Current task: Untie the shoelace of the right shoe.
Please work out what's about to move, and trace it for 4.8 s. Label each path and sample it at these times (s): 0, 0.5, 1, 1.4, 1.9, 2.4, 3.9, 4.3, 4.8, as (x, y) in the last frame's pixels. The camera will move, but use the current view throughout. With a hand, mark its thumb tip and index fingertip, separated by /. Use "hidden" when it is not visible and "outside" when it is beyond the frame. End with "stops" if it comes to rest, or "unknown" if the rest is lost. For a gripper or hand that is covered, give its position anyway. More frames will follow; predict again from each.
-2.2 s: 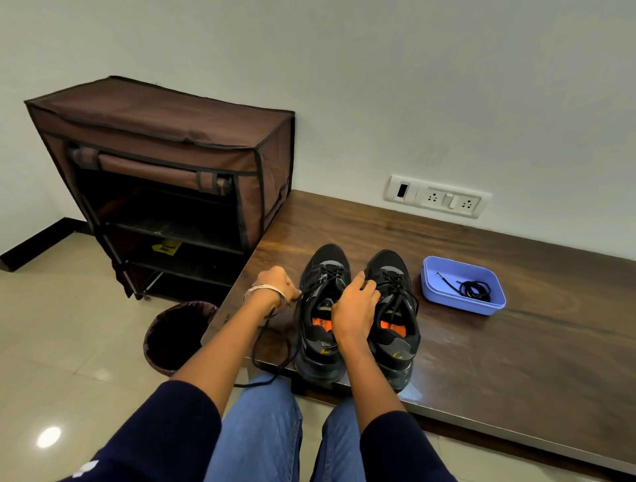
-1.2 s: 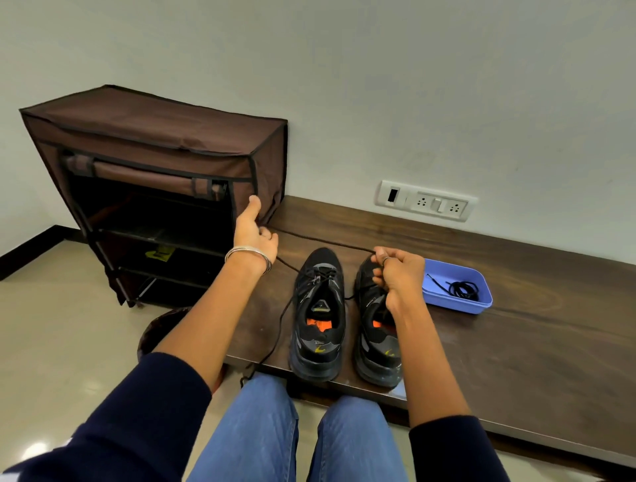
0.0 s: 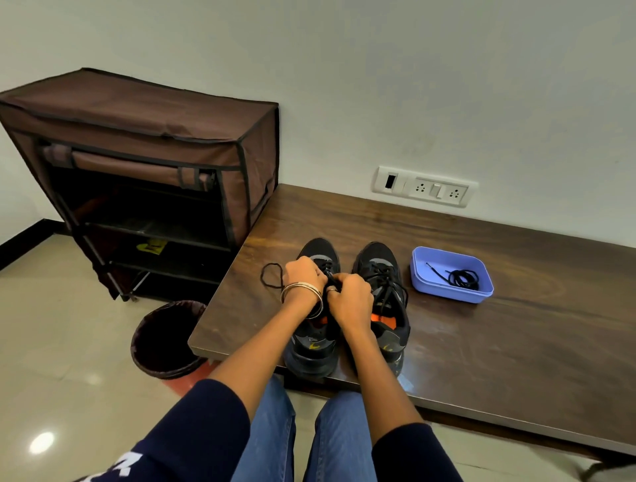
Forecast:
black shoelace: (320, 274) (321, 275) (321, 276) (321, 275) (319, 274) (323, 274) (336, 268) (328, 274) (330, 272)
left hand: (315, 275)/(318, 287) (321, 277)/(323, 284) (320, 278)/(318, 283) (323, 278)/(320, 285) (318, 274)/(318, 277) (316, 265)/(317, 270) (327, 294)/(288, 261) (326, 292)/(295, 273) (323, 288)/(311, 280)
right hand: (331, 287)/(330, 279) (329, 293)/(328, 275) (329, 295)/(332, 276) (333, 294)/(333, 285) (330, 294)/(331, 291) (339, 273)/(331, 282) (381, 249)/(385, 220) (354, 269)/(348, 272) (368, 267)/(367, 267)

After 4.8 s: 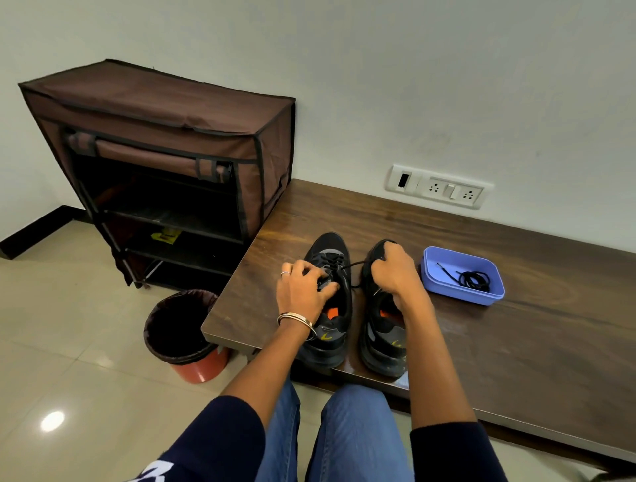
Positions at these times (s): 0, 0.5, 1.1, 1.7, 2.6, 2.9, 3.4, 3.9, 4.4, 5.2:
black shoelace: (343, 266) (324, 265) (323, 265) (328, 268) (316, 264) (316, 264) (317, 262) (315, 266) (312, 263) (301, 273)
left hand: (335, 282)/(323, 274) (314, 265)/(313, 273) (315, 265)/(318, 275) (320, 269)/(319, 270) (270, 232)/(268, 229) (278, 214)/(284, 224) (296, 246)/(302, 250) (307, 253)/(298, 252) (293, 249)/(298, 254) (291, 273)/(281, 285)
right hand: (380, 263)/(379, 263) (335, 269)/(331, 270) (332, 273)/(326, 279) (344, 281)/(346, 258) (350, 294)/(384, 267) (346, 289)/(360, 286) (334, 295)/(343, 289) (332, 298)/(348, 287) (333, 299)/(357, 288) (335, 297)/(358, 286)

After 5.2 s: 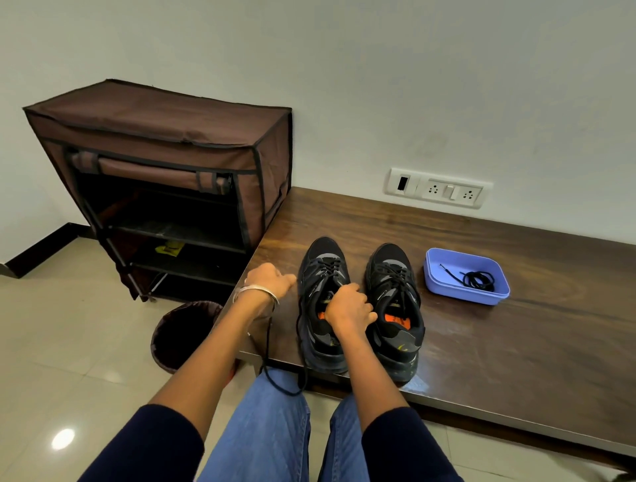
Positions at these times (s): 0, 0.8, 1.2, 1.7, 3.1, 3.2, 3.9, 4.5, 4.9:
black shoelace: (303, 280) (312, 258) (316, 266) (334, 270) stops
left hand: (293, 281)/(283, 293) (276, 213)/(281, 199) (272, 253)/(265, 258) (327, 263)/(329, 267) (332, 278)/(328, 279) (333, 278)/(328, 279) (334, 277)/(331, 287) (338, 283)/(336, 285) (325, 285)/(320, 265)
right hand: (338, 303)/(361, 291) (353, 267)/(340, 272) (369, 266)/(360, 263) (344, 268)/(348, 259) (346, 293)/(344, 271) (346, 294)/(345, 271) (348, 296)/(345, 276) (351, 268)/(345, 280) (364, 261)/(359, 274)

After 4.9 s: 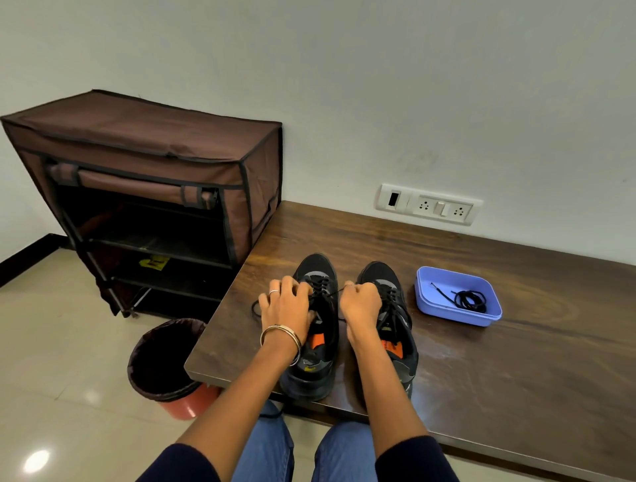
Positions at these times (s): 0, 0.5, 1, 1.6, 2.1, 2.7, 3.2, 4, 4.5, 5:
black sneaker with orange insole: (312, 325) (312, 326) (311, 325) (312, 326) (310, 327) (307, 328) (306, 327) (298, 327) stops
black shoelace: (324, 289) (329, 293) (338, 284) (321, 290) (324, 292) (310, 292) (307, 290) (307, 290) (305, 290) (300, 289)
left hand: (312, 306)/(307, 285) (316, 313)/(293, 273) (315, 313)/(296, 279) (323, 313)/(297, 291) (319, 302)/(306, 296) (305, 294)/(305, 298) (296, 292)/(297, 293) (293, 291)/(293, 296) (293, 295)/(295, 298) (283, 291)/(286, 301)
right hand: (353, 281)/(347, 296) (342, 264)/(342, 268) (405, 230)/(392, 236) (345, 293)/(338, 292) (355, 279)/(356, 259) (324, 292)/(315, 289) (308, 294)/(305, 296) (304, 306)/(306, 308) (305, 307)/(306, 307) (310, 312)/(309, 294)

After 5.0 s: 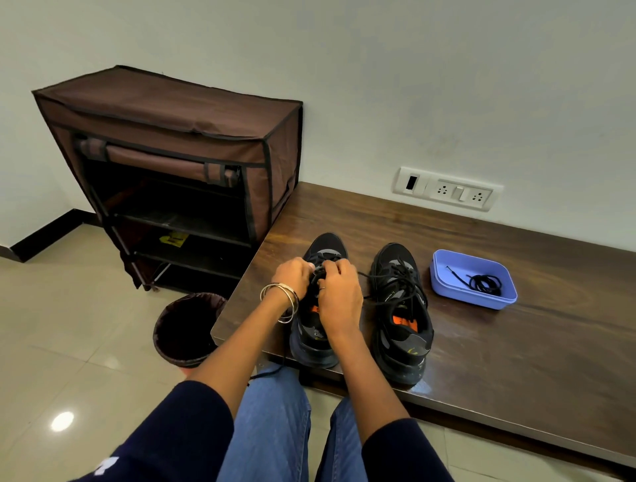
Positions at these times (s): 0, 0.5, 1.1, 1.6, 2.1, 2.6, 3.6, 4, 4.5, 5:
black shoelace: (321, 265) (300, 277) (299, 266) (300, 276) (298, 272) (296, 264) (324, 261) (330, 271) stops
left hand: (304, 267)/(307, 277) (278, 223)/(285, 238) (242, 223)/(247, 225) (271, 286)/(257, 291) (283, 282)/(276, 285) (303, 220)/(311, 211) (327, 250)/(330, 239) (328, 270)/(329, 272) (330, 280)/(331, 284) (331, 278)/(332, 281)
right hand: (330, 288)/(329, 271) (332, 296)/(369, 271) (338, 296)/(367, 282) (344, 293)/(352, 288) (344, 293)/(349, 290) (309, 244)/(301, 245) (334, 245)/(332, 241) (334, 280)/(339, 274) (339, 285)/(338, 277) (346, 286)/(339, 275)

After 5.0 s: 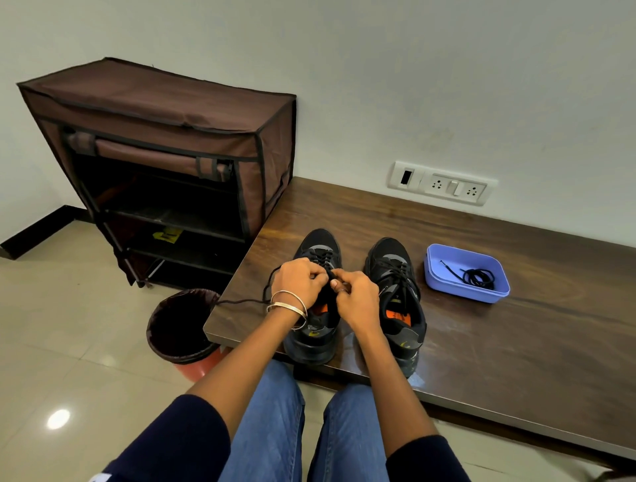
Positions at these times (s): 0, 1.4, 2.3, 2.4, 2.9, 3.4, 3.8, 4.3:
black shoelace: (322, 264) (327, 271) (319, 264) (316, 264) (318, 263) (319, 263) (312, 260) (334, 257)
left hand: (324, 273)/(325, 276) (315, 286)/(303, 251) (297, 273)/(296, 279) (294, 268)/(293, 275) (317, 261)/(320, 263) (315, 253)/(317, 257) (315, 247)/(317, 252) (317, 256)/(318, 262)
right hand: (339, 281)/(332, 270) (337, 274)/(343, 284) (339, 269)/(349, 295) (334, 267)/(336, 288) (332, 267)/(315, 265) (315, 270)/(316, 267) (313, 268)/(308, 267) (354, 236)/(356, 226)

